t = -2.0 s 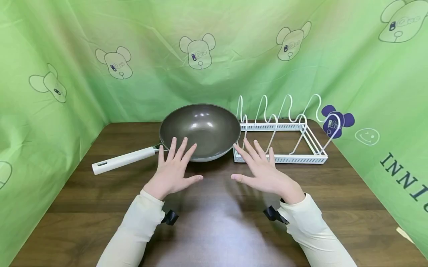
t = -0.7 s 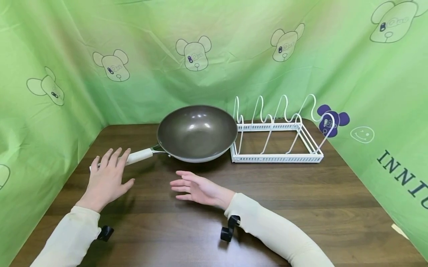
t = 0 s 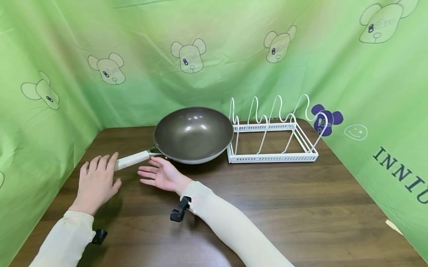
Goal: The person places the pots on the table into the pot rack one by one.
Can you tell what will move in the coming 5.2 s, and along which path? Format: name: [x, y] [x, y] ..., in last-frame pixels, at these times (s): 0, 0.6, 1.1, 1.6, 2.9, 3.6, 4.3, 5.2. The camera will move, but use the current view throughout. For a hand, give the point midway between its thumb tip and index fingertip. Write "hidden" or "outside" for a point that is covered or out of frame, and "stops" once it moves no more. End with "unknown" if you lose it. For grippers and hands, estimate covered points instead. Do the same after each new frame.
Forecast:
white wok with dark interior and long handle: [194, 135] [194, 135] [193, 136] [194, 135] [187, 123] [182, 104] [180, 106] [177, 100]
left hand: [129, 166] [124, 168] [123, 170] [123, 172] [138, 186] [161, 191] [172, 195] [185, 197]
right hand: [161, 159] [155, 156] [154, 157] [154, 155] [159, 163] [166, 157] [173, 156] [177, 153]

